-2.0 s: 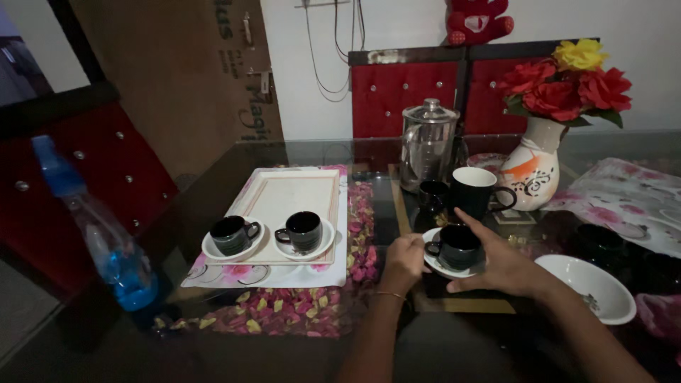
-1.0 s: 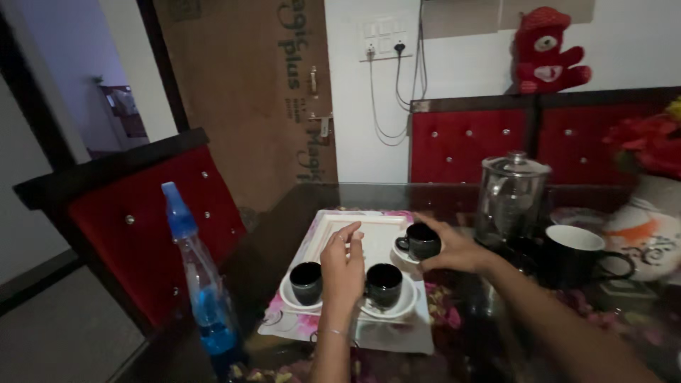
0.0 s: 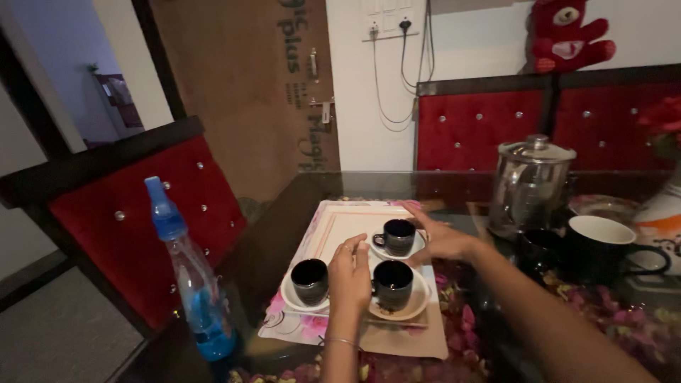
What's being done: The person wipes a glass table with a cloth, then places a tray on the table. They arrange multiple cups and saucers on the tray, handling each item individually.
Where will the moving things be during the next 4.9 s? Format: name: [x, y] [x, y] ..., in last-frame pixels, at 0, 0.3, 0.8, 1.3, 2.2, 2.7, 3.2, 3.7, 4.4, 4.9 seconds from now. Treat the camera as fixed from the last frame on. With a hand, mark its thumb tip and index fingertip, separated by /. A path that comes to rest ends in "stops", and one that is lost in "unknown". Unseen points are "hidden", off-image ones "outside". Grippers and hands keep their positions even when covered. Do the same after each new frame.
small black cup: [538, 251] [538, 251] [538, 251] [538, 251] [564, 228] [598, 310] [580, 310] [527, 279] [449, 244] [397, 218]
white saucer: outside outside outside [636, 322] [621, 329] [610, 326] [584, 322] [528, 291] [452, 257] [401, 230]
left hand: [364, 244]/[365, 236] [375, 246]/[373, 233] [582, 329]/[583, 312] [546, 297]/[542, 295] [579, 313]/[561, 318] [567, 304]/[555, 311] [558, 310]/[555, 313] [504, 285]/[508, 290] [425, 249]/[432, 260] [376, 224]/[379, 234]
right hand: [409, 267]/[398, 200] [481, 278]/[475, 223] [651, 349]/outside [592, 346]/[584, 304] [577, 249]/[577, 241] [628, 325]/[618, 317] [613, 326]/[614, 315] [577, 300]/[563, 289] [458, 268]/[460, 222] [417, 245]/[420, 213]

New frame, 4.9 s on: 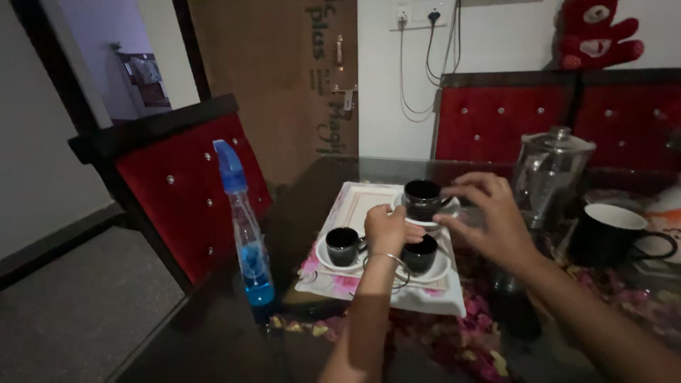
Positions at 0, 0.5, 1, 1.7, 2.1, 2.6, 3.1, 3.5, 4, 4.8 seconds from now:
small black cup: [422, 200] [365, 190] [344, 208] [341, 213] [345, 208] stops
white saucer: [425, 212] [363, 200] [344, 218] [346, 225] [339, 220] stops
left hand: [402, 205]/[404, 214] [349, 195]/[351, 198] [320, 203]/[325, 204] [322, 199]/[325, 199] [390, 174]/[391, 170] outside outside outside outside outside
right hand: [443, 223]/[447, 194] [380, 216]/[376, 210] [357, 227]/[357, 225] [366, 226]/[361, 216] [568, 238]/[560, 226] outside outside outside outside outside

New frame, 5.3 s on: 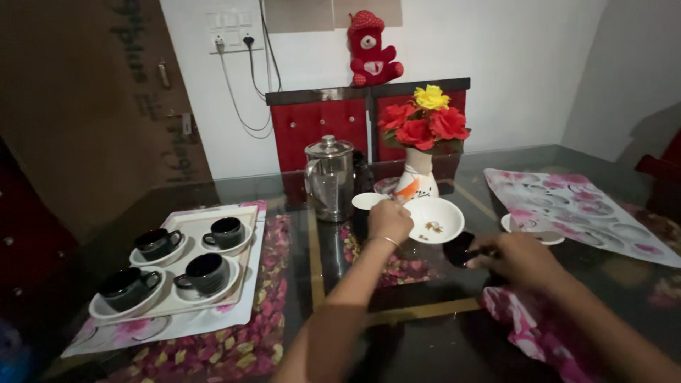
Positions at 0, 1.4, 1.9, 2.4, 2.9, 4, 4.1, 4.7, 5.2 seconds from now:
small black cup: [461, 249] [283, 229] [200, 203] [166, 205] [152, 212] [156, 221] stops
white saucer: [432, 220] [275, 236] [193, 206] [160, 208] [150, 219] [156, 227] stops
white saucer: [532, 229] [532, 229] [532, 229] [532, 229] [532, 229] [532, 229] [532, 229] [520, 238] [522, 246]
left hand: [405, 216]/[406, 215] [274, 218]/[270, 197] [183, 198]/[182, 191] [140, 209]/[134, 206] [146, 216]/[138, 216] [181, 205]/[175, 197] [204, 198]/[199, 190] [404, 250]/[402, 237] [507, 309]/[509, 288]
right hand: [470, 267]/[472, 252] [311, 256]/[305, 239] [228, 226]/[223, 219] [194, 217]/[193, 215] [190, 223]/[185, 221] [297, 229]/[295, 223] [333, 233]/[329, 227] [515, 244]/[532, 258] [530, 270]/[534, 264]

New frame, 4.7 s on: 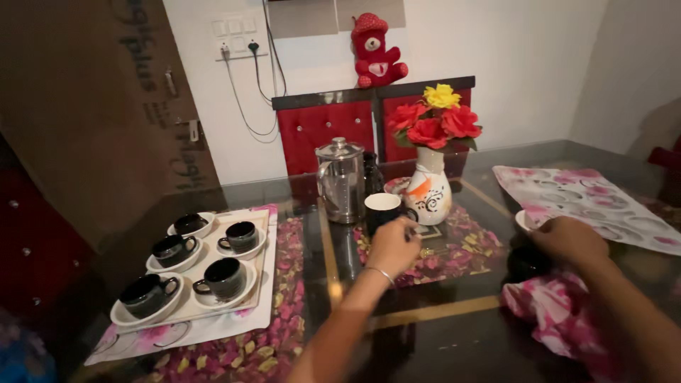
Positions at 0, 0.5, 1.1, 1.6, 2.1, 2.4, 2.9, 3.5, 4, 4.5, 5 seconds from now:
small black cup: [527, 264] [522, 267] [472, 214] [431, 208] [381, 216] [362, 221] [360, 226] [347, 221] [345, 223] [347, 223] [333, 212]
white saucer: [531, 222] [537, 229] [506, 227] [440, 217] [368, 217] [344, 221] [346, 228] [338, 227] [338, 229] [341, 228] [324, 217]
left hand: [419, 237]/[415, 225] [522, 290]/[523, 270] [485, 232]/[466, 222] [438, 230]/[423, 215] [375, 230]/[353, 198] [342, 225]/[356, 205] [337, 226]/[358, 217] [333, 218]/[356, 216] [332, 221]/[354, 217] [329, 223]/[349, 219] [312, 217]/[330, 211]
right hand: [527, 228]/[543, 242] [542, 253]/[546, 248] [515, 255]/[516, 247] [454, 240]/[460, 228] [401, 239]/[406, 227] [392, 242]/[383, 239] [381, 231]/[359, 225] [341, 227]/[350, 220] [337, 233]/[349, 223] [340, 217]/[349, 213] [352, 235]/[351, 213]

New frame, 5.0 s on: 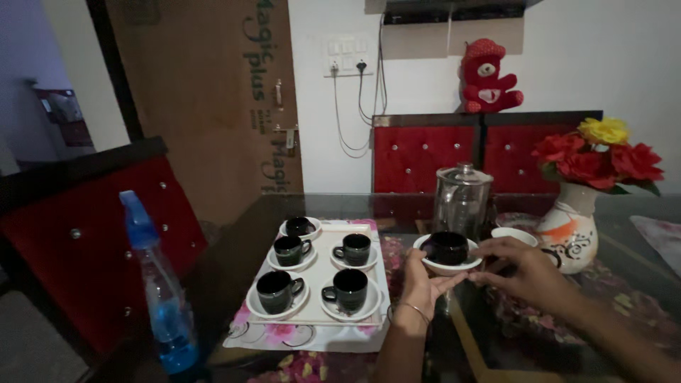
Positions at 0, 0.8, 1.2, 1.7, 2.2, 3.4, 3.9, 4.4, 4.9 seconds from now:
small black cup: [447, 248] [361, 218] [349, 231] stops
white saucer: [448, 254] [361, 221] [350, 235] stops
large black mug with white lettering: [514, 243] [514, 243] [514, 243] [514, 243] [514, 243] [520, 261] [508, 256] [509, 257] [500, 258]
white vase with red and yellow flowers: [567, 234] [567, 234] [567, 234] [567, 234] [567, 234] [567, 234] [578, 231] [601, 237] [595, 234]
left hand: [420, 249]/[436, 245] [309, 212]/[314, 216] [297, 219]/[308, 229] [308, 222]/[319, 230] [379, 223]/[378, 224] [537, 274]/[501, 248] [538, 288]/[511, 247] [540, 290]/[509, 248] [505, 280]/[491, 247]
right hand: [474, 278]/[471, 252] [374, 233]/[371, 230] [366, 244]/[364, 241] [367, 243]/[365, 229] [499, 285]/[493, 271] [538, 277]/[528, 249] [529, 261]/[531, 247] [543, 242]/[543, 230] [533, 262]/[529, 251]

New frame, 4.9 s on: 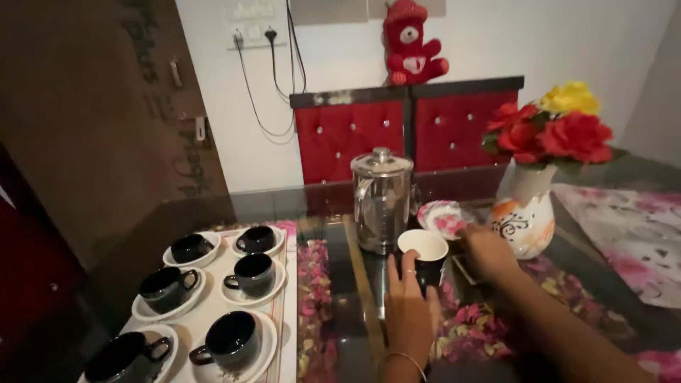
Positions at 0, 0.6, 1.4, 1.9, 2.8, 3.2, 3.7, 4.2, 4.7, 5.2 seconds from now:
large black mug with white lettering: [422, 260] [412, 279] [450, 304] [461, 302] [458, 295] [445, 285] [413, 303] [308, 254] [149, 246] [91, 247]
pink floral saucer: [446, 219] [469, 272] [464, 343] [464, 343] [463, 332] [449, 317] [418, 340] [307, 292] [140, 280] [89, 270]
left hand: [428, 286]/[412, 248] [384, 290]/[390, 266] [415, 309]/[430, 285] [424, 310]/[406, 268] [425, 321]/[397, 281] [406, 313]/[393, 308] [372, 333]/[358, 320] [252, 290]/[257, 297] [111, 279]/[116, 273] [59, 277]/[65, 284]
right hand: [465, 248]/[461, 237] [479, 306]/[478, 293] [467, 324]/[478, 261] [465, 325]/[482, 290] [478, 305]/[481, 279] [478, 305]/[478, 289] [451, 316]/[450, 319] [354, 266]/[351, 263] [212, 252]/[212, 249] [292, 260]/[287, 257]

